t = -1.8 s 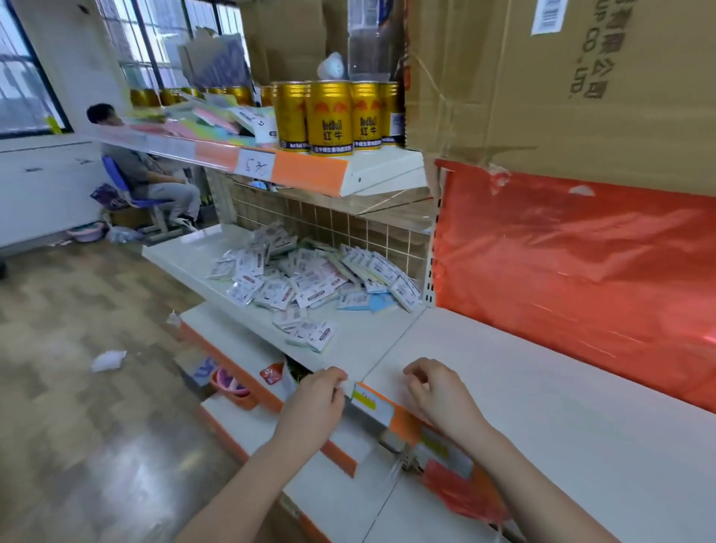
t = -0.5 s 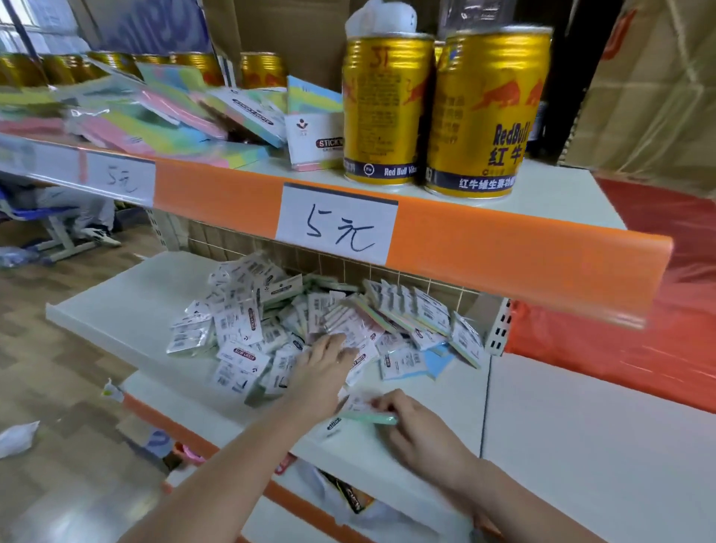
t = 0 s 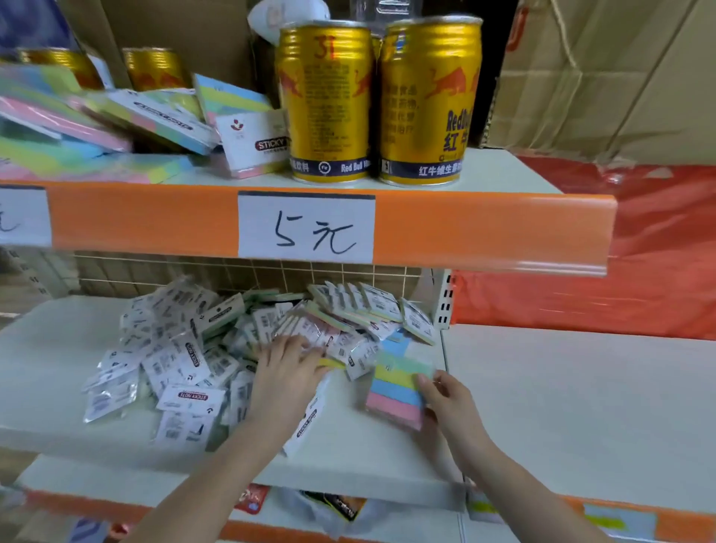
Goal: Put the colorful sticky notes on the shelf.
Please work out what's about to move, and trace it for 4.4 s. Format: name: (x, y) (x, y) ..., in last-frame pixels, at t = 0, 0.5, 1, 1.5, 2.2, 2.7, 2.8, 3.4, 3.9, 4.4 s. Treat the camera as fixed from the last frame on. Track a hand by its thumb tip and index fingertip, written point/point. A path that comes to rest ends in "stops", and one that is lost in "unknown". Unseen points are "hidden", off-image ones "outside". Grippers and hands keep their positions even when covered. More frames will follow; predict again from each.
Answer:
striped multicolor sticky note pack: (398, 390) (450, 427) (434, 425) (440, 434) (626, 463) outside outside outside outside outside
striped multicolor sticky note pack: (327, 362) (389, 406) (391, 412) (392, 412) (533, 425) outside outside outside outside outside
left hand: (323, 365)/(310, 361) (376, 392)/(372, 388) (382, 410)/(394, 373) (406, 430)/(400, 375) (552, 453)/(546, 383) outside outside outside outside outside
right hand: (414, 376)/(418, 392) (449, 388)/(449, 390) (421, 447)/(427, 392) (433, 453)/(442, 395) (596, 492)/(616, 442) outside outside outside outside outside

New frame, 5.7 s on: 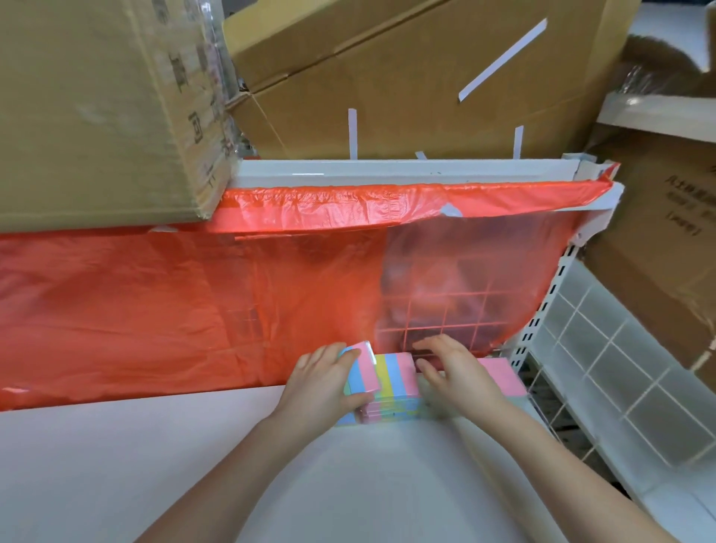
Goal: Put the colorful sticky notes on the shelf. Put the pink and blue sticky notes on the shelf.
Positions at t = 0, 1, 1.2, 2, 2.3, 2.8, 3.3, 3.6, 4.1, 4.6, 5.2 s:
striped multicolor sticky note pack: (360, 369) (388, 372) stops
left hand: (378, 386)/(363, 339) (390, 391)/(368, 360) (378, 404)/(373, 393) (377, 390)/(370, 385) (353, 411)/(344, 395) outside/(193, 513) outside outside outside outside outside
right hand: (419, 359)/(413, 342) (410, 392)/(414, 376) (411, 392)/(409, 379) (418, 392)/(406, 380) (438, 398)/(430, 383) (271, 524)/(261, 499) outside outside outside outside outside

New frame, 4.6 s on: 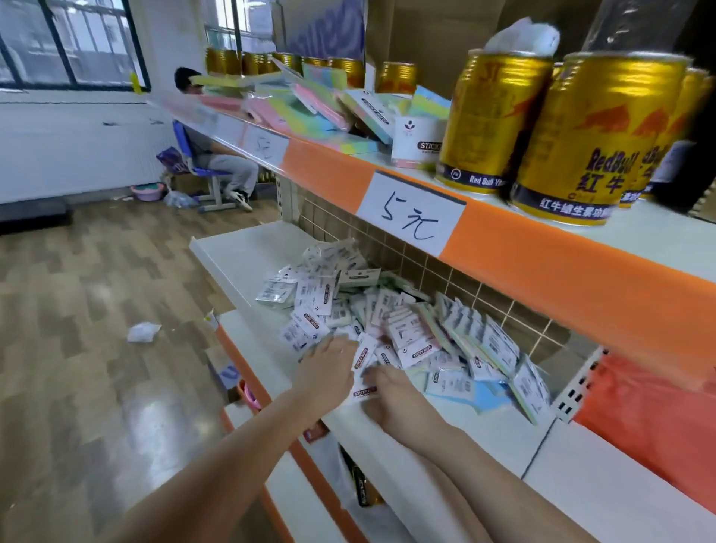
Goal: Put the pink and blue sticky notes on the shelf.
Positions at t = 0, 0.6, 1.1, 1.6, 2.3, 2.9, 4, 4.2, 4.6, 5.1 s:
pink sticky note pack: (361, 354) (357, 360) (369, 338) (432, 421) (440, 457) (494, 479) hidden hidden outside outside
blue sticky note pack: (364, 389) (350, 395) (368, 395) (490, 487) (479, 487) outside hidden hidden hidden outside
left hand: (352, 365)/(358, 336) (354, 380)/(360, 344) (366, 331)/(368, 334) (429, 389)/(438, 380) (428, 468)/(467, 430) (468, 518)/(498, 466) unknown
right hand: (374, 403)/(370, 384) (355, 399)/(360, 383) (376, 423)/(385, 408) (531, 484)/(517, 489) (460, 502)/(496, 455) outside/(585, 511) unknown

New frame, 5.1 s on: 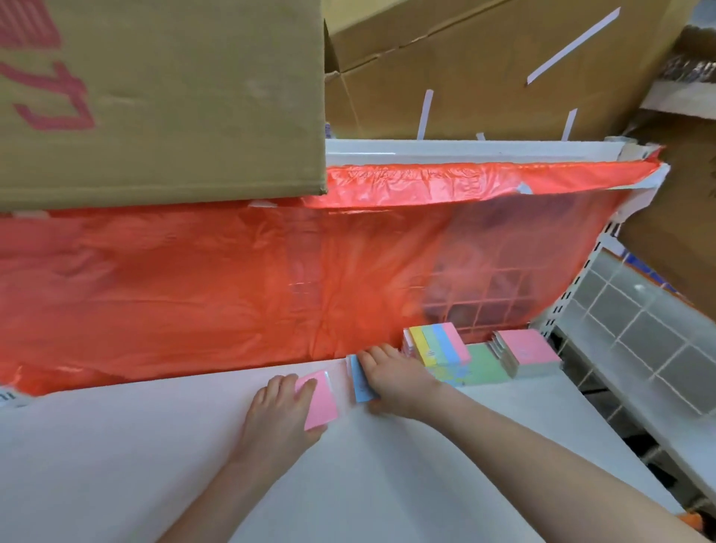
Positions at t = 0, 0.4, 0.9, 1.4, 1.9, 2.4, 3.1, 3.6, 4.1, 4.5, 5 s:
pink sticky note pack: (318, 400) (316, 400) (319, 394) (395, 337) (547, 330) (538, 342) (529, 343) stops
blue sticky note pack: (360, 378) (364, 373) (362, 374) (394, 365) (394, 365) (394, 365) (394, 365) (377, 366) stops
left hand: (318, 449)/(307, 398) (320, 450)/(305, 399) (327, 438)/(312, 387) (404, 363)/(384, 324) (572, 347)/(535, 310) (551, 356)/(526, 324) (424, 371)/(425, 366) (367, 392)/(374, 370) (372, 427)/(376, 394) (349, 424)/(357, 402) (259, 536)/(273, 519)
right hand: (371, 399)/(365, 358) (372, 381)/(369, 354) (372, 390)/(367, 357) (475, 340)/(456, 327) (589, 397)/(569, 382) (583, 380)/(567, 369) (505, 376)/(486, 361) (391, 415)/(377, 406) (389, 413)/(375, 393) (386, 435)/(375, 416) (325, 505)/(313, 494)

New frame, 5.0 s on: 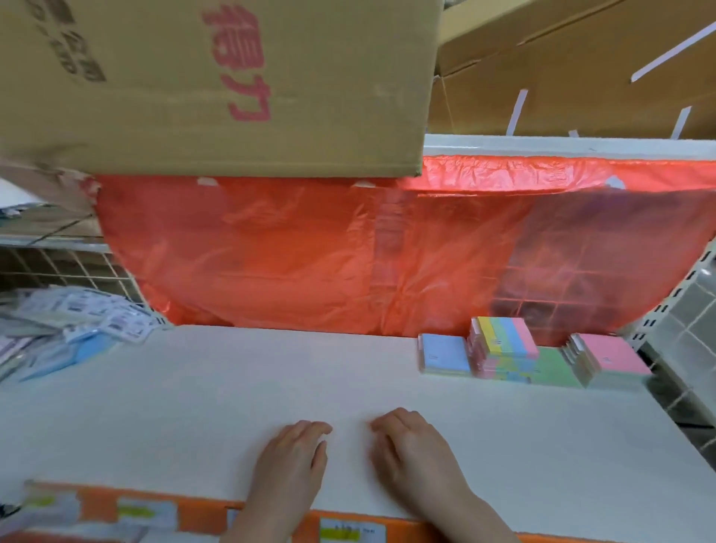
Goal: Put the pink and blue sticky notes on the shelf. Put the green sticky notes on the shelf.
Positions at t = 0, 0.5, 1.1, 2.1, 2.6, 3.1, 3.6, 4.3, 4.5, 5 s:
green sticky note pack: hidden hidden hidden outside outside outside outside (65, 420) stops
green, pink, yellow and blue sticky note pack: hidden hidden hidden outside outside (21, 413) (85, 421) (107, 453) (100, 452) (92, 452)
left hand: (326, 454)/(338, 445) (47, 482)/(70, 453) outside outside outside outside outside (49, 422)/(70, 385) (49, 416)/(68, 379) (46, 442)/(91, 385)
right hand: (381, 446)/(371, 437) (131, 455)/(133, 444) outside outside outside (19, 421)/(31, 418) (84, 416)/(120, 394) (124, 414)/(116, 411) (95, 436)/(121, 412) (69, 473)/(119, 406)

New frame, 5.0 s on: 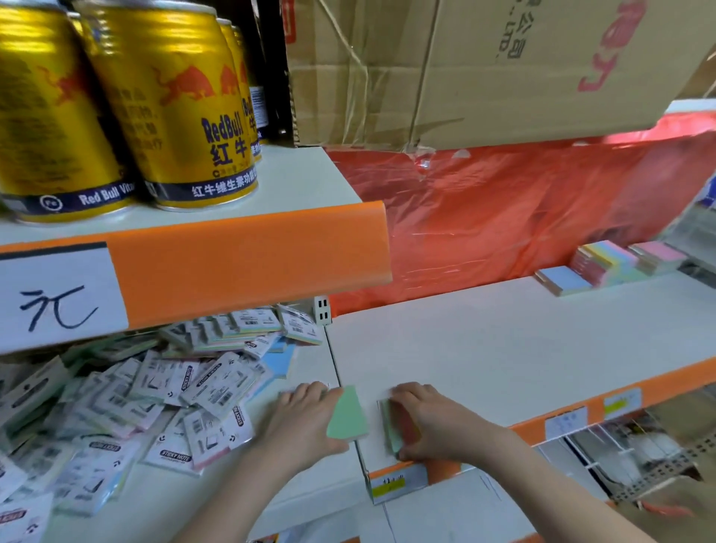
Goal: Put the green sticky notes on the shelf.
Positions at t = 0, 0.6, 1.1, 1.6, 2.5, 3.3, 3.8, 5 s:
green sticky note pack: (346, 414) (391, 391) (530, 376) (691, 363) (627, 275) (577, 261) (644, 244) (629, 262)
green, pink, yellow and blue sticky note pack: (397, 425) (440, 390) (586, 380) outside (674, 266) (606, 253) (652, 234) (617, 249)
left hand: (349, 434)/(344, 376) (396, 431)/(381, 365) (538, 406)/(517, 351) (709, 390)/(668, 343) (638, 292)/(614, 263) (588, 282)/(566, 250) (662, 259)/(626, 232) (628, 258)/(622, 238)
right hand: (397, 447)/(387, 384) (441, 424)/(444, 366) (583, 407)/(589, 360) outside (680, 281)/(664, 258) (612, 264)/(588, 239) (665, 221)/(655, 213) (658, 265)/(637, 258)

